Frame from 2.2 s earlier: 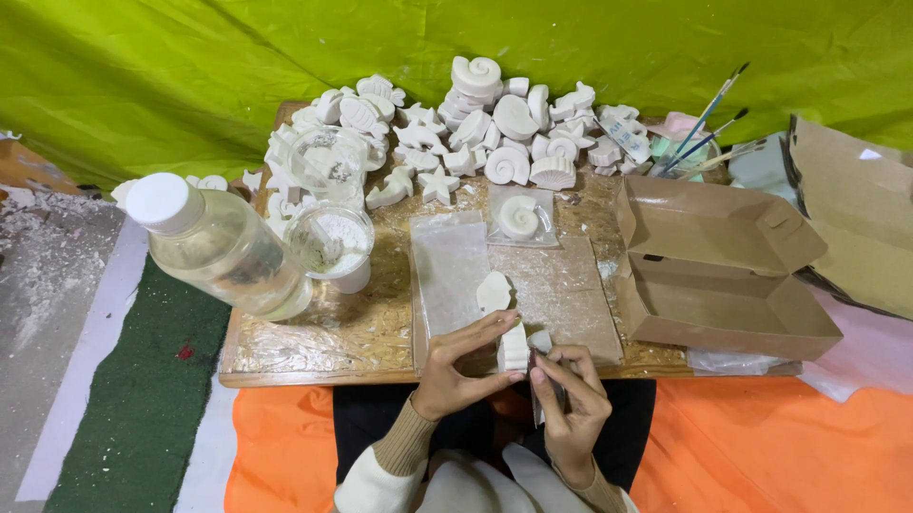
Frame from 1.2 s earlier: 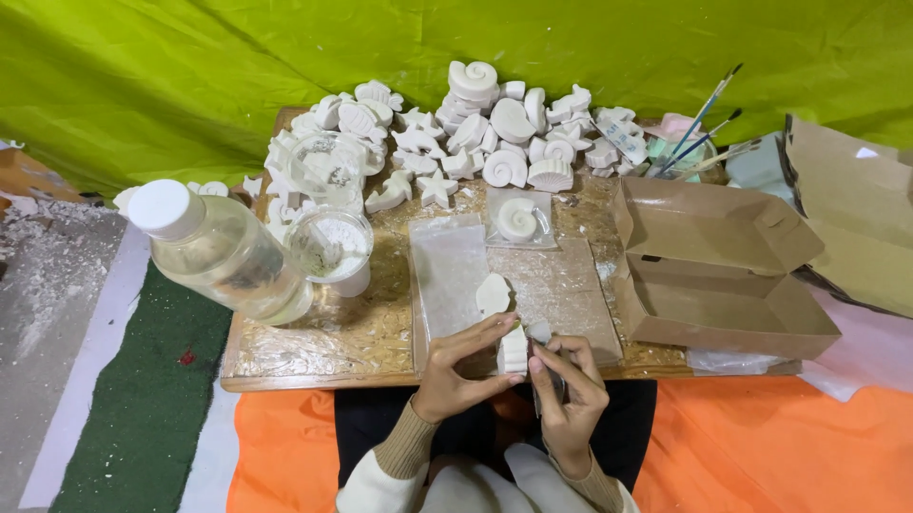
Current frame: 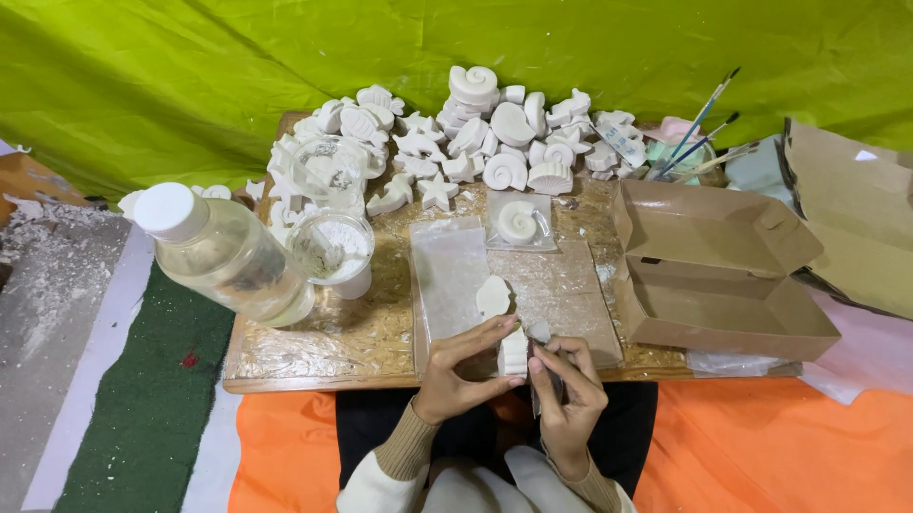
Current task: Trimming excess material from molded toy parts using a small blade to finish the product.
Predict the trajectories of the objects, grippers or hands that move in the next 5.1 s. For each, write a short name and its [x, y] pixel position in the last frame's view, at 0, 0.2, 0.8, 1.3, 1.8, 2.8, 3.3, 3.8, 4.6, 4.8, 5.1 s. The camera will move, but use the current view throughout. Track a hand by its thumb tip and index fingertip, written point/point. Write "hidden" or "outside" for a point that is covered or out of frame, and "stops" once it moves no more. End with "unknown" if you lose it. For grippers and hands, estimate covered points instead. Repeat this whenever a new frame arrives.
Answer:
white ridged plaster shell: [514, 353] [512, 353] [514, 353] [514, 354] [514, 353] [513, 351] [511, 348] [511, 347] [506, 346] [505, 346] [496, 345]
small metal blade: [535, 363] [535, 368] [536, 364] [537, 367] [535, 364] [535, 379] [533, 387] [531, 389] [525, 395] [523, 398] [529, 401]
left hand: [520, 387]/[513, 324] [519, 386]/[514, 324] [520, 388]/[515, 326] [521, 388]/[516, 326] [521, 386]/[514, 324] [521, 386]/[514, 322] [520, 386]/[510, 321] [519, 383]/[511, 322] [510, 366]/[505, 316] [507, 365]/[506, 316] [478, 344]/[494, 306]
right hand: [529, 364]/[529, 347] [529, 370]/[528, 353] [530, 364]/[530, 347] [531, 368]/[530, 352] [529, 364]/[529, 347] [530, 381]/[529, 364] [529, 389]/[527, 374] [529, 391]/[527, 376] [522, 398]/[519, 383] [518, 401]/[517, 387] [526, 406]/[524, 393]

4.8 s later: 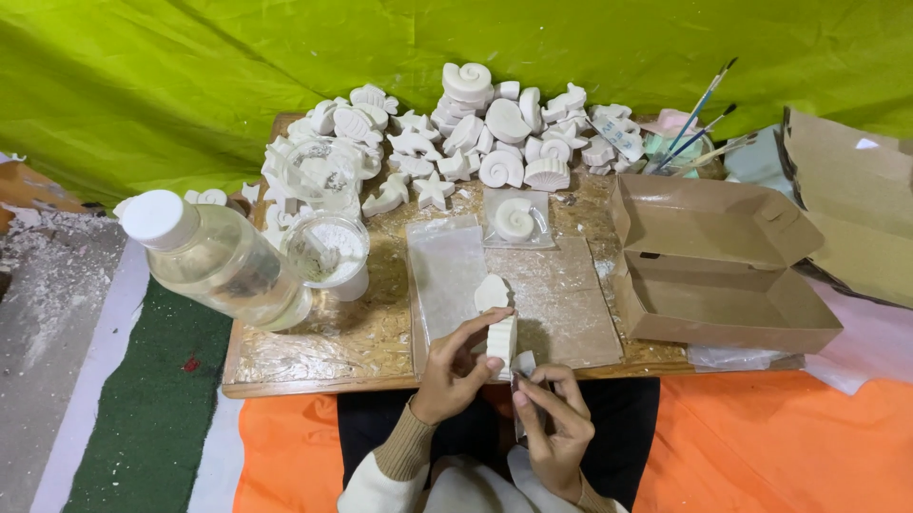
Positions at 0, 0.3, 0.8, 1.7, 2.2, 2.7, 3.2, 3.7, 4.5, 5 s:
white ridged plaster shell: [501, 343] [491, 342] [497, 345] [507, 353] [509, 358] stops
small metal blade: [519, 395] [526, 398] [532, 381] [528, 374] [532, 372] [532, 367] [532, 368] [532, 366] [531, 363] [532, 372]
left hand: [502, 362]/[501, 313] [472, 342]/[488, 303] [493, 359]/[496, 311] [513, 386]/[508, 331] [513, 390]/[512, 334] stops
right hand: [515, 397]/[513, 384] [522, 403]/[520, 390] [529, 385]/[530, 368] [525, 377]/[525, 361] [527, 373]/[526, 358] [527, 370]/[527, 353] [526, 370]/[527, 353] [526, 369]/[525, 352] [525, 366]/[524, 351] [525, 376]/[525, 361]

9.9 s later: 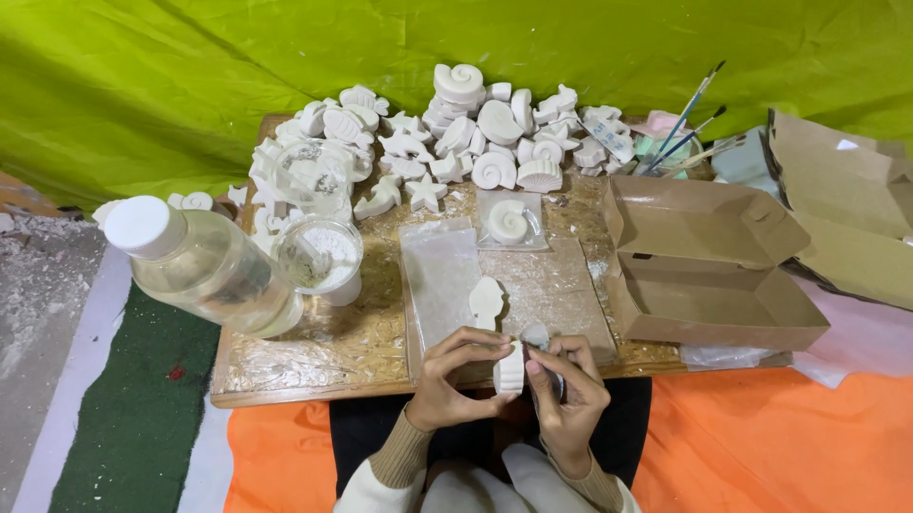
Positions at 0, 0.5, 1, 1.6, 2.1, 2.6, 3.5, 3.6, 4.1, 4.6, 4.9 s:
white ridged plaster shell: [509, 369] [509, 369] [509, 371] [510, 370] [510, 372] [510, 372] [502, 354] [503, 351] stops
left hand: [513, 400]/[510, 357] [512, 399]/[509, 356] [511, 401]/[510, 358] [511, 401]/[510, 357] [513, 402]/[510, 358] [513, 401]/[513, 358] [509, 380]/[509, 332] [510, 377]/[508, 329] [511, 357]/[508, 318] [508, 361]/[509, 334] [510, 366]/[509, 340]

